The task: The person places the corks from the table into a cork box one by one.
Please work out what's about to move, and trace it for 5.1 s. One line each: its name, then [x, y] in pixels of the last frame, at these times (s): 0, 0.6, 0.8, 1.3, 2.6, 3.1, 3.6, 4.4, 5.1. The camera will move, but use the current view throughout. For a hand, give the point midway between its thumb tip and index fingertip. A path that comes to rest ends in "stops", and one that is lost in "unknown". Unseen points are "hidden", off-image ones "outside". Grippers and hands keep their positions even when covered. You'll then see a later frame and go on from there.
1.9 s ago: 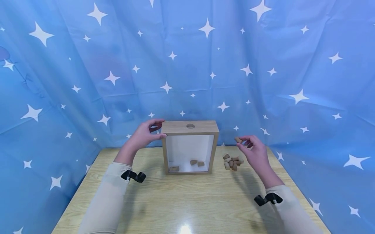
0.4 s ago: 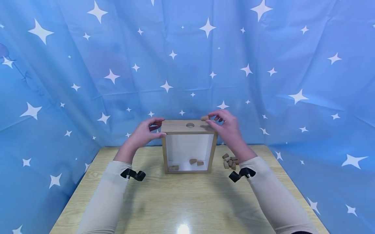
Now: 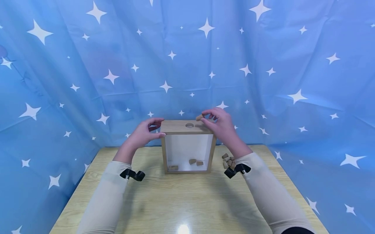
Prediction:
brown cork: [199, 118] [193, 120] [191, 122] [183, 164] stops
right hand: [206, 117] [198, 120] [197, 121] [197, 122] [232, 136] [236, 150] [238, 159] [236, 165] [237, 167]

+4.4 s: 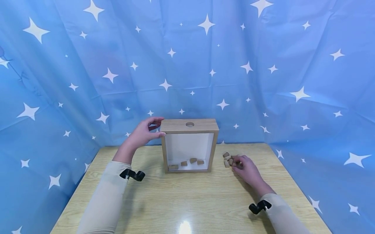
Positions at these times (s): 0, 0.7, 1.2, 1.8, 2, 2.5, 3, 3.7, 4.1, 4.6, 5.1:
brown cork: [234, 165] [235, 165] [236, 165] [235, 164] [235, 160] [232, 153] [231, 146] [232, 133] [229, 127] [220, 119] [210, 117]
right hand: [237, 164] [238, 166] [239, 166] [238, 165] [238, 161] [236, 154] [236, 147] [238, 134] [236, 126] [228, 118] [216, 115]

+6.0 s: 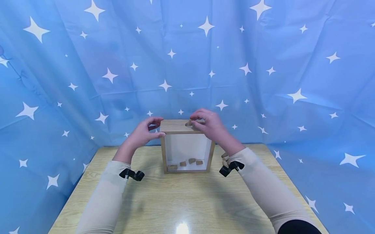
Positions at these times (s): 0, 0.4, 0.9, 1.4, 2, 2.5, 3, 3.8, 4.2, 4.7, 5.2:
brown cork: [190, 122] [190, 142] [196, 166] stops
right hand: [195, 121] [194, 123] [212, 119] [232, 127] [239, 143] [235, 156] [230, 162] [229, 164] [228, 164] [230, 166] [231, 162]

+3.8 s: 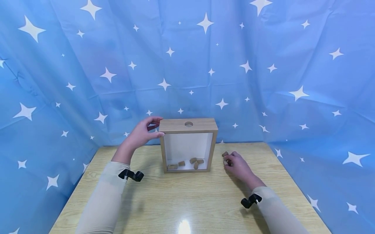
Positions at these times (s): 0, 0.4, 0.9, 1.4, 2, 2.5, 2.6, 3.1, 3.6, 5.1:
pale beige cork: [226, 163] [225, 162] [226, 163] [228, 160] [230, 155] [231, 152] [231, 151] [229, 142] [229, 135] [204, 118]
right hand: [230, 163] [229, 163] [231, 165] [232, 161] [233, 155] [235, 153] [236, 151] [235, 143] [237, 135] [212, 118]

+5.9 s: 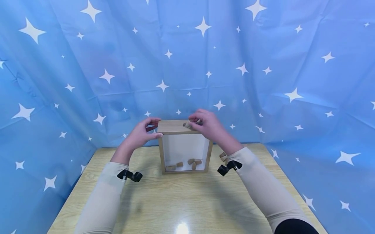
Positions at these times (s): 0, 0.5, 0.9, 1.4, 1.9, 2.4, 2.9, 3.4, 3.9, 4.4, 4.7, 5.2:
pale beige cork: [187, 124] [185, 157] [190, 158] stops
brown cork: [227, 162] [227, 162] [227, 162] [227, 162] [227, 162] [227, 162] [227, 162] [227, 161] [227, 161] [228, 158] [227, 156] [225, 149]
right hand: [193, 122] [193, 123] [205, 124] [233, 132] [237, 147] [235, 156] [231, 160] [231, 162] [231, 163] [232, 159] [232, 156] [230, 150]

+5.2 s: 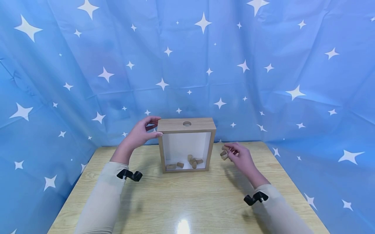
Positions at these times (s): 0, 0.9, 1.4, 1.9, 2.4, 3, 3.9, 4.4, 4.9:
brown cork: [226, 148] [228, 137] [227, 127] [219, 120] [209, 118] [196, 118] [187, 123] [169, 160] [178, 160]
right hand: [231, 149] [234, 139] [233, 129] [225, 121] [216, 119] [204, 118] [193, 123] [198, 122] [222, 124]

